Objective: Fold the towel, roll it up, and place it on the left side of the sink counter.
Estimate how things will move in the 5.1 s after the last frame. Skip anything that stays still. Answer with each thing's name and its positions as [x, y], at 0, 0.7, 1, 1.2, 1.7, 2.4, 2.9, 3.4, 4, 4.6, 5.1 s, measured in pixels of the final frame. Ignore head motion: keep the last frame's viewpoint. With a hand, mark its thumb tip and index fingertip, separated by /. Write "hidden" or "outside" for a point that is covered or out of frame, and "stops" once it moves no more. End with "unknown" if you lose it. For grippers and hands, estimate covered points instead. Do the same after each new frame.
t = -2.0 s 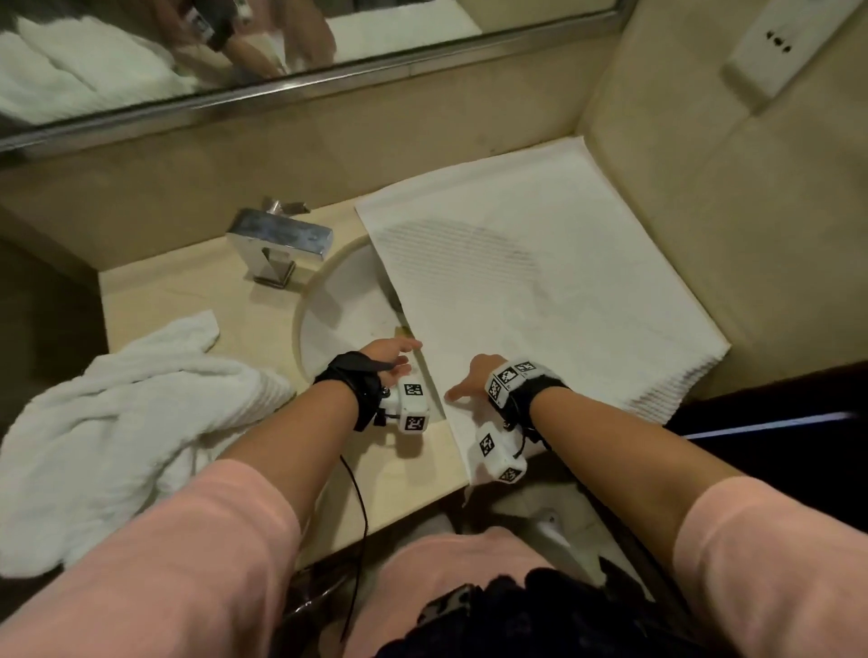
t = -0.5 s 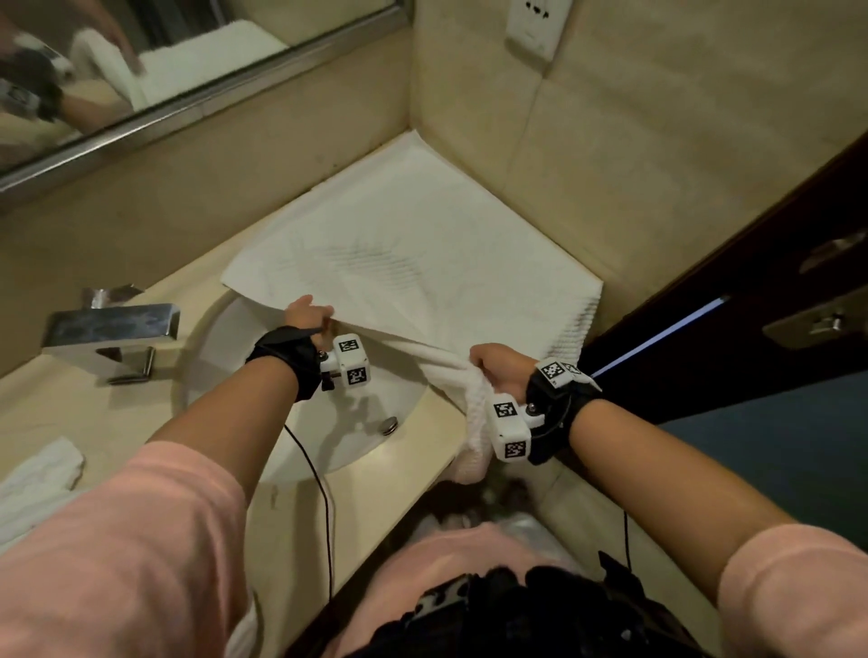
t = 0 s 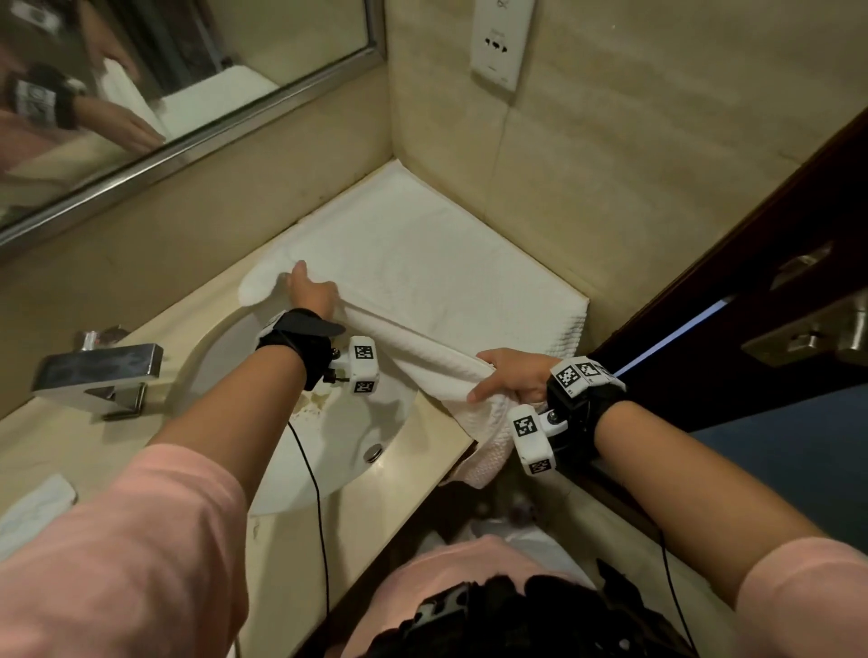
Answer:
white textured towel: [427, 296] [487, 292] [470, 284] [453, 278] [438, 286] [449, 278] [446, 265] [446, 271] stops
left hand: [328, 286]/[300, 266] [429, 213]/[407, 184] [438, 225]/[432, 198] [425, 220]/[427, 206] [346, 223]/[350, 201] [359, 202]/[346, 202] [330, 195]/[323, 205] [320, 212]/[317, 222] [317, 212]/[309, 218] [315, 222]/[310, 223] [314, 224]/[306, 218]
right hand: [462, 408]/[464, 388] [568, 300]/[571, 305] [541, 282]/[538, 278] [483, 258]/[478, 241] [412, 224]/[395, 203] [415, 181]/[417, 176] [406, 156]/[408, 162] [396, 162]/[398, 165] [389, 165]/[397, 165] [391, 169]/[393, 163] [400, 185]/[395, 172]

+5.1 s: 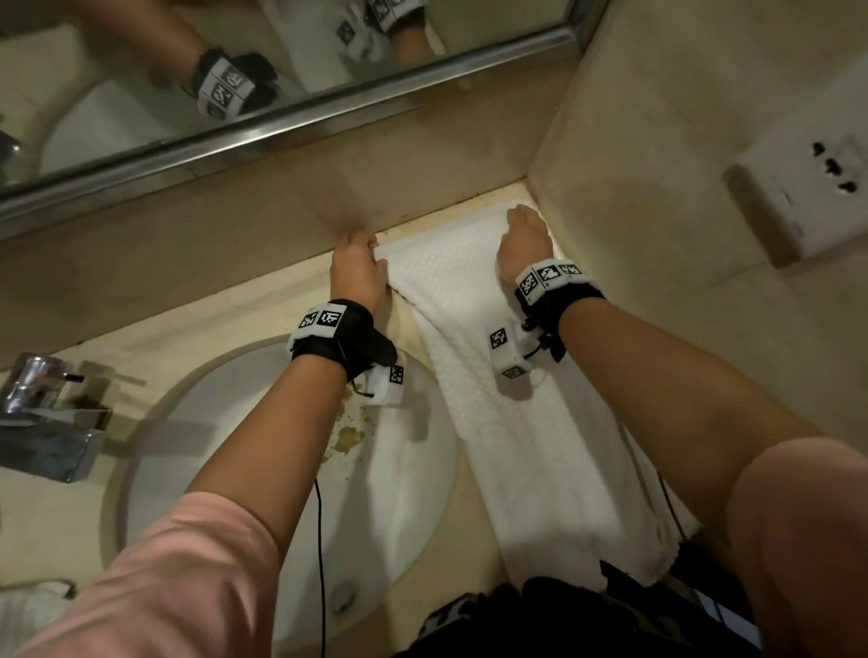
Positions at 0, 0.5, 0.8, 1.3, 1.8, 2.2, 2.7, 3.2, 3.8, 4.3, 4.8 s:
white textured towel: [522, 393] [523, 409] [525, 417] [526, 414] [526, 410] [525, 415] [529, 391] [529, 387] [525, 391] [525, 392] [523, 399]
left hand: [379, 259]/[373, 242] [411, 343]/[402, 359] [436, 402]/[442, 417] [452, 416]/[453, 432] [415, 413]/[424, 421] [404, 352]/[409, 362] [414, 329]/[415, 342] [414, 337]/[405, 336] [405, 353]/[410, 350] [406, 335]/[408, 362] [454, 368]/[439, 402]
right hand: [517, 237]/[517, 210] [594, 366]/[592, 342] [611, 415]/[630, 398] [617, 398]/[624, 388] [615, 389]/[624, 372] [555, 311]/[556, 278] [388, 253]/[391, 240] [380, 246]/[385, 245] [377, 244]/[378, 246] [439, 242]/[421, 230] [519, 284]/[519, 253]

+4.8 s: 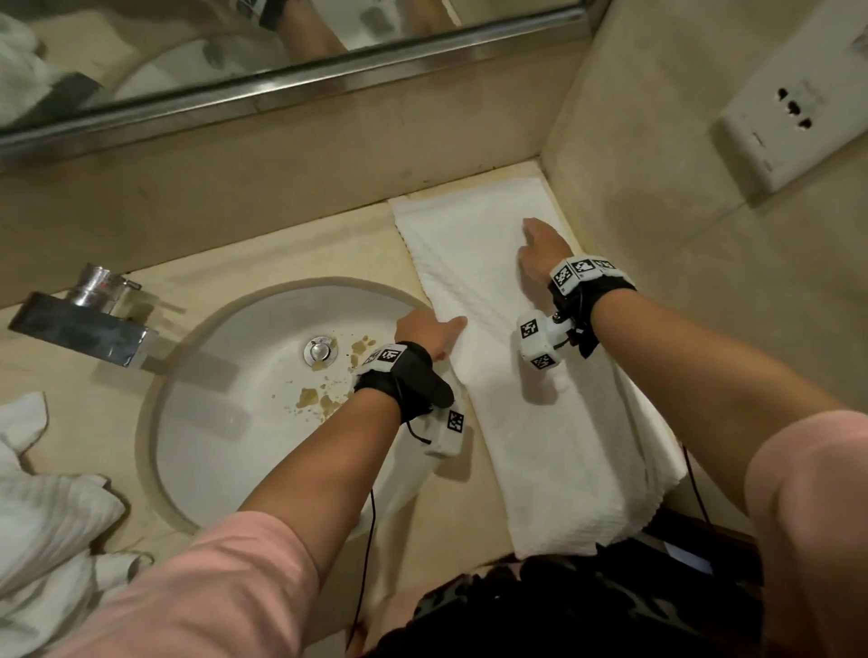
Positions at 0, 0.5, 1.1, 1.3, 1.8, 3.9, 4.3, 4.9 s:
white textured towel: [526, 353] [522, 354] [523, 356] [523, 356] [520, 355] [527, 371] stops
left hand: [465, 314]/[449, 344] [445, 328]/[451, 328] [457, 291]/[446, 258] [459, 308]/[443, 261] [444, 315]/[443, 287] [461, 427]/[454, 426] [474, 426]/[463, 445] [482, 430]/[458, 438]
right hand: [528, 247]/[530, 220] [523, 251]/[522, 218] [516, 256]/[522, 221] [513, 258]/[521, 220] [615, 327]/[613, 313] [647, 438]/[639, 432] [620, 440]/[627, 456] [617, 381]/[622, 391]

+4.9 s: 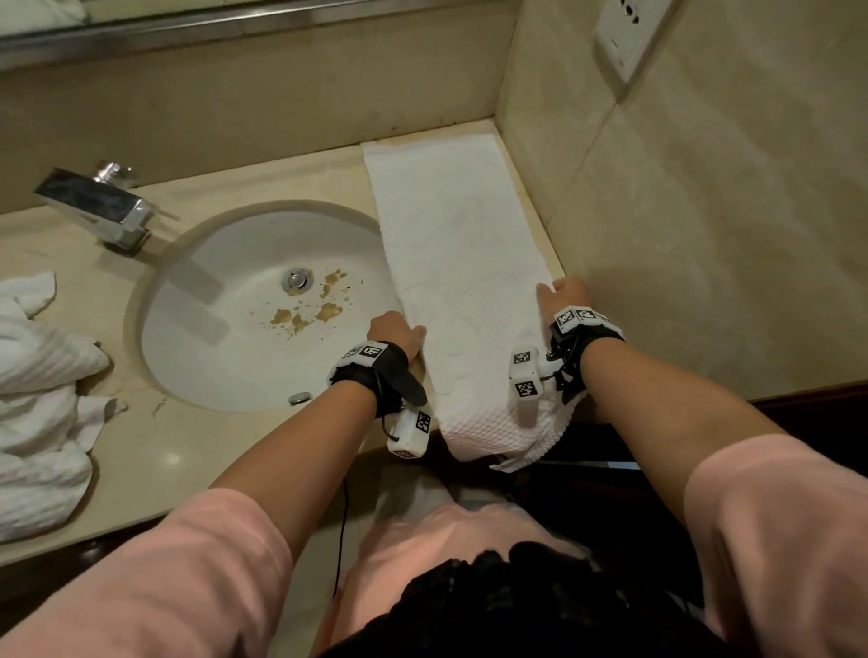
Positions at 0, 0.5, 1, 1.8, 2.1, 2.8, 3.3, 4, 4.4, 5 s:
white textured towel: [464, 285] [464, 281] [469, 288] [478, 308] [480, 308] [478, 308] [475, 306] [479, 302] [465, 298] [460, 302]
left hand: [422, 328]/[403, 340] [421, 333]/[402, 342] [434, 342]/[411, 359] [453, 421]/[441, 434] [453, 411]/[441, 412] [457, 412]/[439, 422] [452, 406]/[442, 428] [448, 389]/[433, 409] [446, 372]/[431, 389] [415, 368]/[401, 367]
right hand: [539, 288]/[544, 296] [551, 282]/[557, 279] [562, 342]/[573, 333] [561, 399]/[576, 389] [578, 394]/[584, 383] [608, 383]/[597, 391] [606, 385]/[589, 386] [598, 386]/[604, 379] [571, 364]/[568, 345] [552, 366]/[560, 354]

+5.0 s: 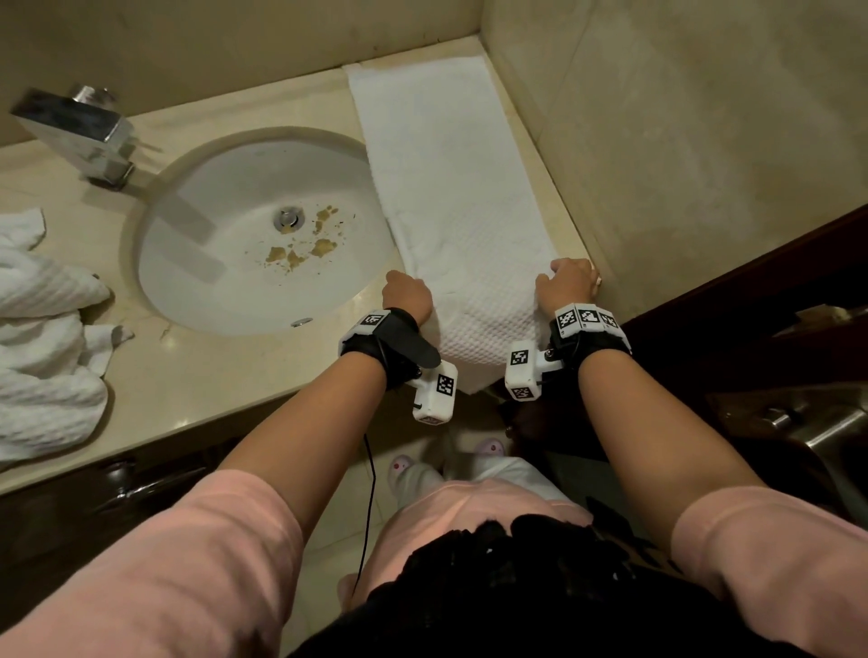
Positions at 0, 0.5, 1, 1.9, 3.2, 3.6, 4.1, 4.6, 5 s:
white textured towel: [454, 217] [454, 222] [453, 224] [455, 222] [455, 219] [456, 226] [459, 242] [459, 267] [479, 288]
left hand: [414, 283]/[400, 286] [428, 312]/[412, 328] [426, 340]/[420, 347] [426, 333]/[421, 343] [430, 326]/[408, 326] [411, 368]/[401, 389] [427, 382]/[424, 377] [472, 401]/[472, 393] [475, 423]/[474, 414]
right hand: [548, 275]/[554, 265] [538, 320]/[547, 319] [556, 283]/[566, 296] [570, 285]/[579, 289] [566, 299]/[564, 316] [536, 344]/[550, 344] [555, 344]/[558, 359] [529, 352]/[535, 380] [560, 374]/[551, 382]

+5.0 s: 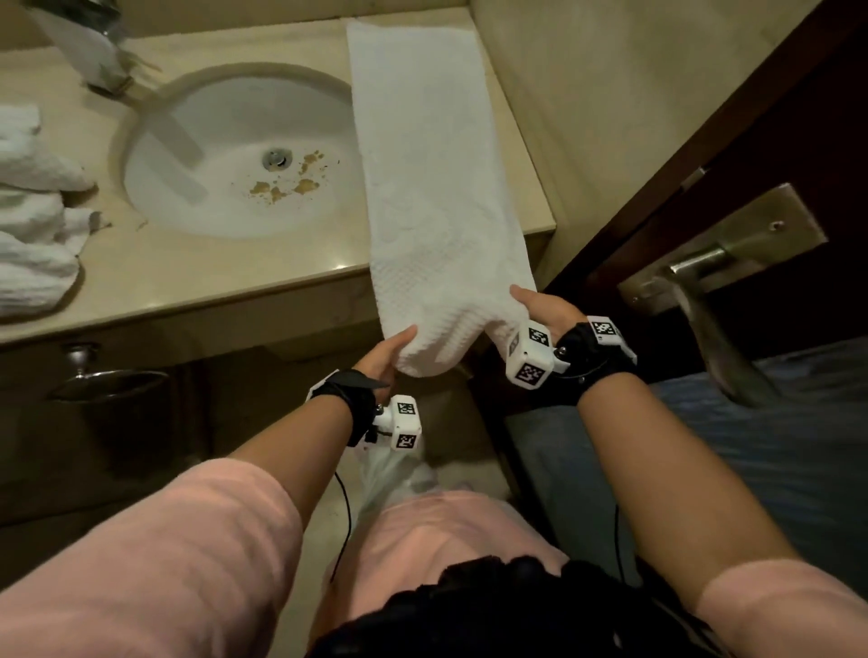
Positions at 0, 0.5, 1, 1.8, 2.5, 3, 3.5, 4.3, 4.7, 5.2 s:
white textured towel: [437, 204] [444, 237] [455, 244] [454, 262] [454, 258] [455, 249] [459, 248] [451, 257] stops
left hand: [422, 329]/[425, 331] [410, 362]/[405, 365] [422, 375]/[426, 373] [405, 382]/[392, 372] [400, 383]/[389, 376] [420, 352]/[416, 338] [397, 354]/[397, 341] [384, 391]/[382, 390] [380, 394]/[377, 390] [377, 397]/[376, 404]
right hand: [505, 291]/[500, 306] [505, 320]/[494, 339] [535, 361]/[537, 353] [522, 399]/[522, 394] [512, 399]/[510, 410] [487, 390]/[474, 399] [486, 382]/[483, 391] [494, 385]/[507, 401] [504, 379]/[516, 404] [516, 370]/[524, 403]

